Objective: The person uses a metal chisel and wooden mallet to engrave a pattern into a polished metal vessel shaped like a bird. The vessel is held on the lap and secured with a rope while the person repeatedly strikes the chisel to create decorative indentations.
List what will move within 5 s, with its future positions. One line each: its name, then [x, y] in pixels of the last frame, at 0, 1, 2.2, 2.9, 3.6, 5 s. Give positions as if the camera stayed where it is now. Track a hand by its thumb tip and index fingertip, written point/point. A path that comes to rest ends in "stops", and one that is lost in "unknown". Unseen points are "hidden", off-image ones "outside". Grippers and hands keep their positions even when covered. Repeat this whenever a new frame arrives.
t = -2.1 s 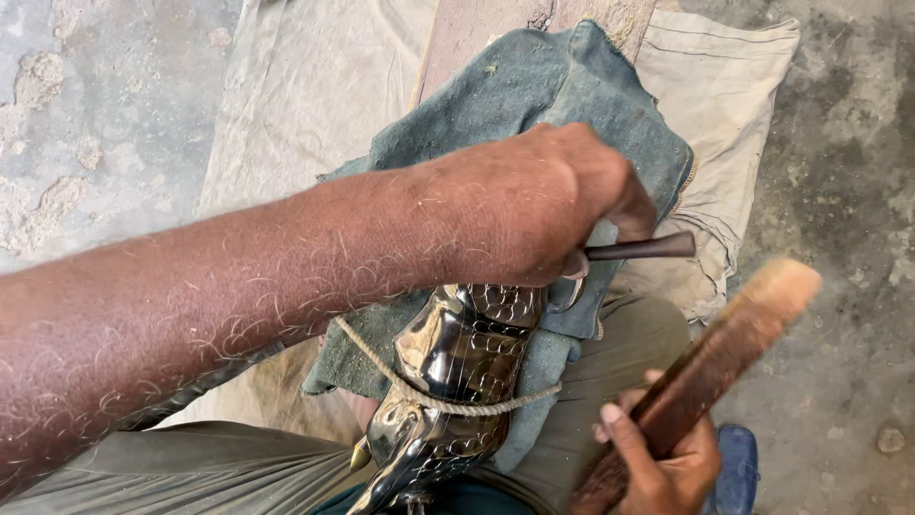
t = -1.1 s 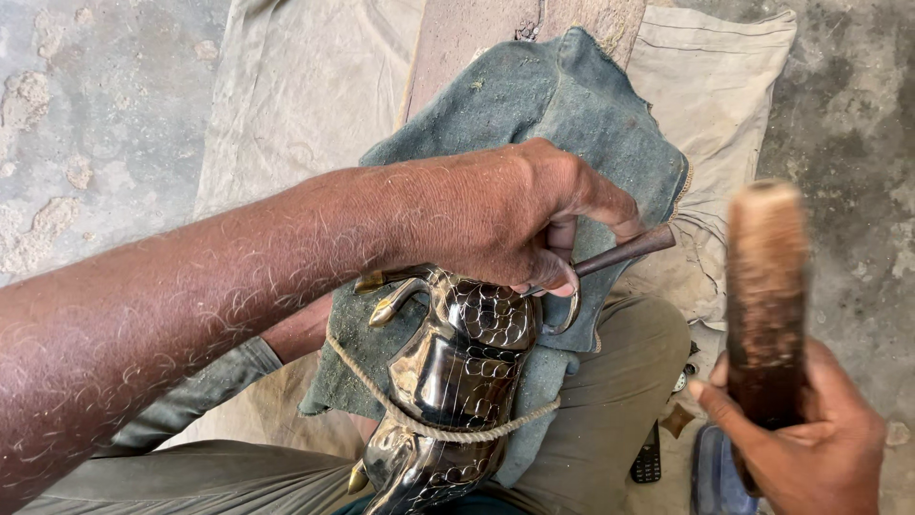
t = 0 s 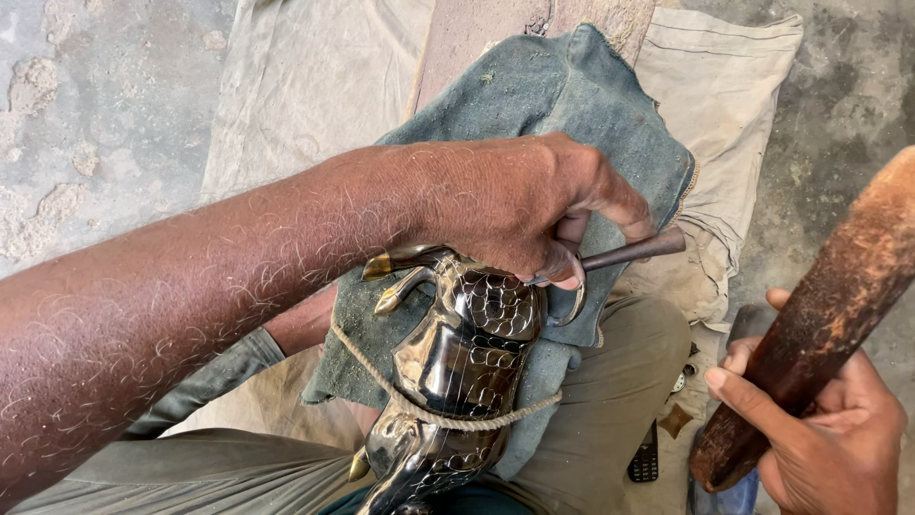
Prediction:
metal chisel: [618, 255] [583, 217] [530, 262] [588, 205] [585, 203] [607, 200]
wooden mallet stick: [815, 322] [741, 231] [729, 188] [862, 206] [853, 190] [843, 339]
left hand: [572, 286]/[651, 236] [554, 256]/[589, 195] [543, 287]/[524, 223] [572, 253]/[590, 173] [568, 252]/[582, 195] [581, 251]/[597, 189]
right hand: [728, 376]/[769, 306] [766, 313]/[784, 262] [789, 239]/[806, 246] [764, 307]/[781, 262] [746, 268]/[763, 223] [778, 278]/[808, 243]

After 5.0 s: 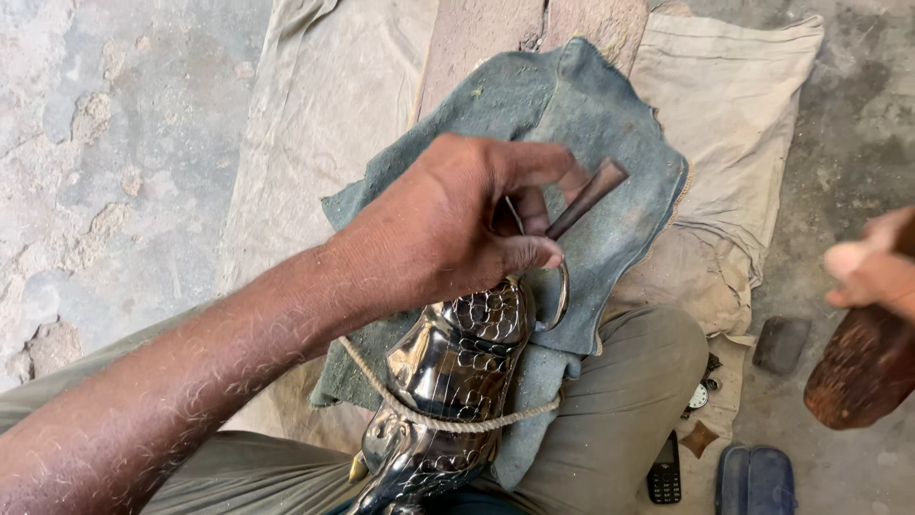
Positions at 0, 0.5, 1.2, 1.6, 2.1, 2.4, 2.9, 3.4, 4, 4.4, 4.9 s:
metal chisel: [579, 205] [518, 199] [510, 192] [323, 299] [314, 364] [393, 318] [470, 301] [593, 351] [603, 387] [588, 401] [582, 404]
wooden mallet stick: [869, 351] [770, 114] [708, 201] [681, 377] [621, 416] [640, 425] [792, 371] [760, 443] [666, 446] [684, 472] [698, 477]
left hand: [555, 254]/[569, 194] [525, 249]/[503, 198] [514, 241]/[500, 201] [355, 347]/[334, 312] [349, 408]/[341, 373] [417, 369]/[406, 333] [483, 350]/[489, 288] [552, 325]/[611, 324] [587, 352]/[590, 359] [591, 358]/[612, 377] [579, 364]/[610, 375]
right hand: [794, 286]/[829, 249] [794, 233]/[824, 214] [795, 259]/[757, 179] [649, 401]/[667, 376] [583, 431]/[600, 416] [601, 439]/[623, 399] [658, 477]/[692, 405] [614, 493]/[663, 460] [585, 472]/[607, 472] [587, 470]/[613, 471] [592, 469]/[615, 468]

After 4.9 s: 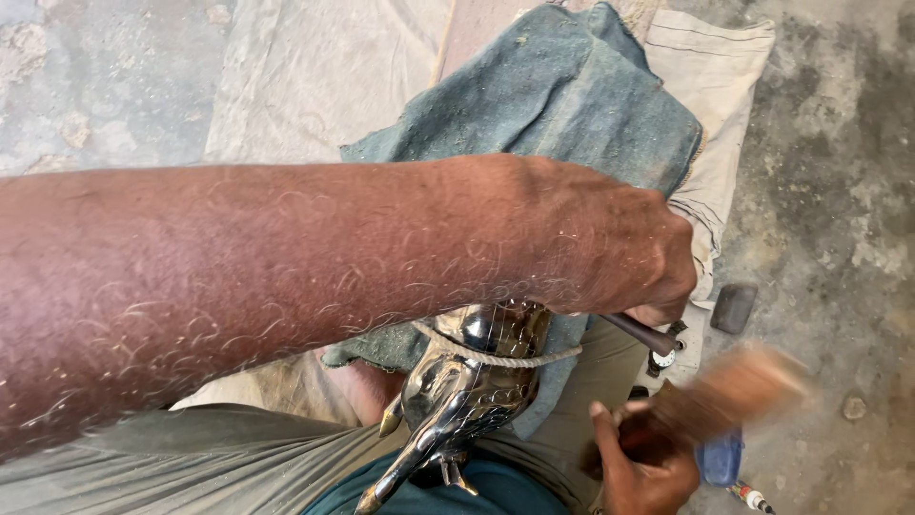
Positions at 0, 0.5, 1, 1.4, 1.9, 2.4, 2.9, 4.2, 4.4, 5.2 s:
metal chisel: [639, 330] [629, 331] [780, 231] [645, 184] [642, 163] [618, 166] [655, 143] [525, 221] [532, 216] [507, 256]
wooden mallet stick: [701, 411] [747, 465] [752, 460] [741, 332] [798, 285] [800, 251] [814, 318] [747, 103] [753, 116] [674, 233]
left hand: [641, 292]/[661, 304] [620, 289]/[654, 289] [654, 177]/[736, 139] [611, 226]/[647, 164] [610, 202]/[658, 143] [591, 199]/[645, 146] [607, 191]/[648, 113] [537, 267]/[523, 193] [541, 268]/[531, 191] [525, 283]/[511, 253]
right hand: [603, 413]/[624, 411] [603, 422]/[618, 421] [622, 408]/[646, 412] [686, 367]/[704, 333] [687, 360]/[721, 328] [705, 337]/[727, 295] [745, 310]/[794, 272] [835, 259]/[824, 231] [858, 257]/[836, 236] [902, 284]/[850, 268]

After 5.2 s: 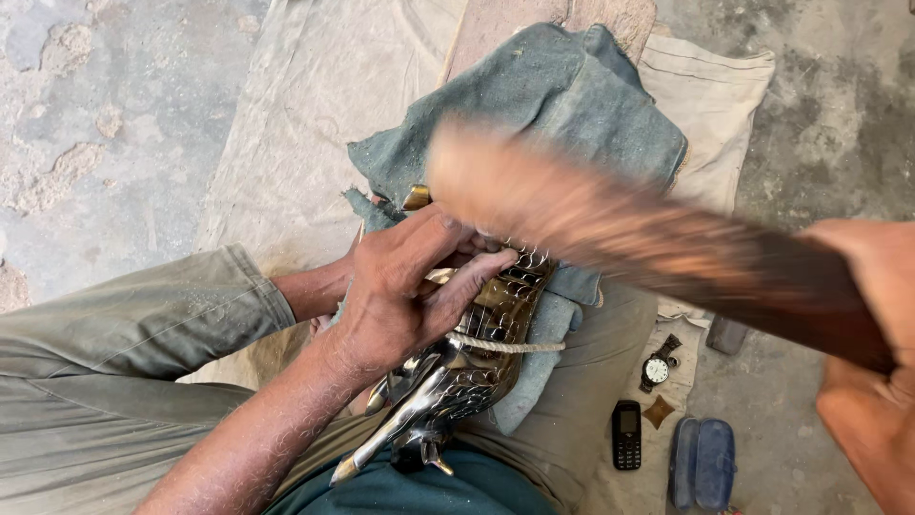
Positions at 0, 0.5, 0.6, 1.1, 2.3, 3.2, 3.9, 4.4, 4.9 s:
metal chisel: [486, 240] [485, 228] [490, 222] [489, 226] [555, 247] [504, 236] [509, 239] [533, 252] [523, 237]
wooden mallet stick: [665, 246] [909, 166] [872, 183] [591, 177] [846, 411] [745, 133] [707, 190] [725, 210] [759, 209]
left hand: [502, 267]/[489, 236] [514, 257]/[495, 199] [513, 258]/[498, 195] [508, 262]/[491, 214] [556, 282]/[577, 246] [515, 271]/[499, 243] [525, 272]/[502, 243] [535, 282]/[533, 247] [539, 277]/[529, 229]
right hand: [881, 302]/[832, 286] [891, 272]/[844, 267] [783, 285]/[806, 251] [734, 289]/[741, 208] [736, 379]/[762, 387] [803, 281]/[767, 202] [840, 341]/[818, 251] [855, 358]/[830, 272] [835, 321]/[841, 260]

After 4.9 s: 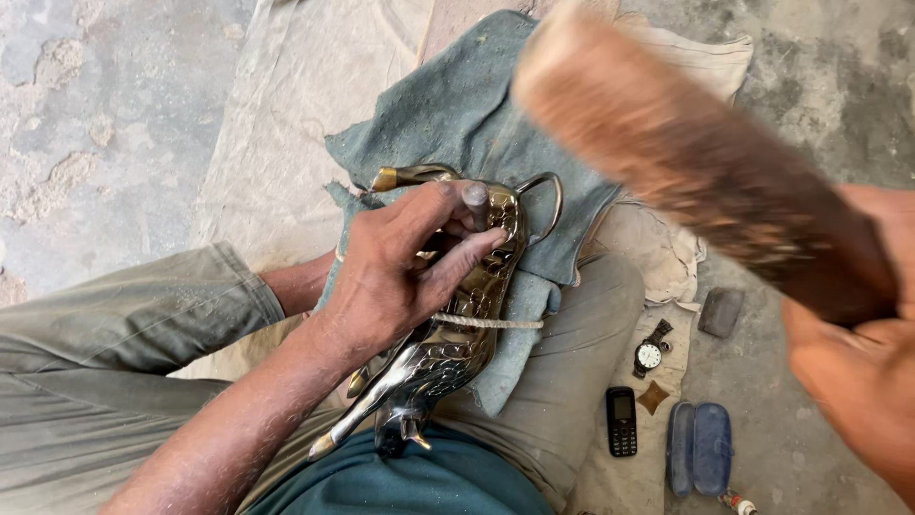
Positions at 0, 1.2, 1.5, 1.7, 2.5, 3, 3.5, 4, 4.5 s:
metal chisel: [478, 206] [499, 197] [507, 201] [502, 204] [484, 216] [483, 216] [513, 181] [530, 200] [553, 198]
wooden mallet stick: [708, 172] [659, 175] [640, 167] [619, 214] [642, 145] [604, 135] [905, 131] [662, 186] [821, 168]
left hand: [496, 245]/[482, 198] [505, 241]/[502, 184] [510, 245]/[507, 193] [500, 255]/[496, 218] [501, 249]/[481, 226] [505, 245]/[466, 233] [523, 231]/[485, 204] [528, 241]/[520, 205] [541, 239]/[531, 199]
right hand: [784, 275]/[784, 214] [790, 268]/[777, 188] [783, 269]/[771, 197] [778, 273]/[752, 189] [782, 271]/[773, 207] [768, 280]/[765, 202] [789, 210]/[808, 157] [773, 281]/[774, 221] [771, 295]/[790, 244]

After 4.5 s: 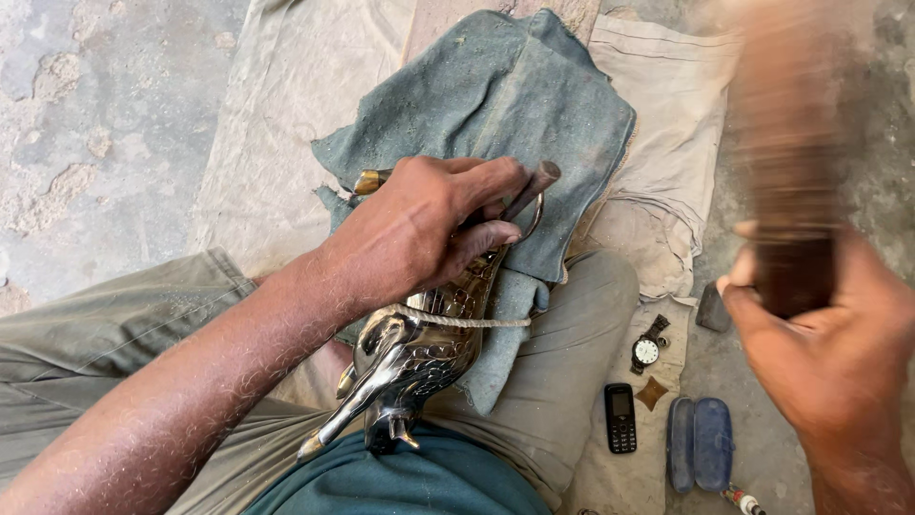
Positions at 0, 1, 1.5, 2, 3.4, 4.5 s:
metal chisel: [526, 195] [560, 244] [560, 202] [595, 271] [577, 233] [549, 180]
wooden mallet stick: [791, 157] [772, 334] [624, 369] [663, 360] [712, 319] [799, 269]
left hand: [516, 236]/[504, 197] [554, 253]/[597, 227] [530, 225]/[543, 212] [575, 237]/[571, 244] [538, 195]/[603, 198] [528, 221]/[544, 170]
right hand: [746, 286]/[764, 234] [649, 355]/[686, 335] [579, 397]/[599, 369] [561, 406]/[600, 382] [627, 382]/[647, 374] [716, 325]/[744, 306]

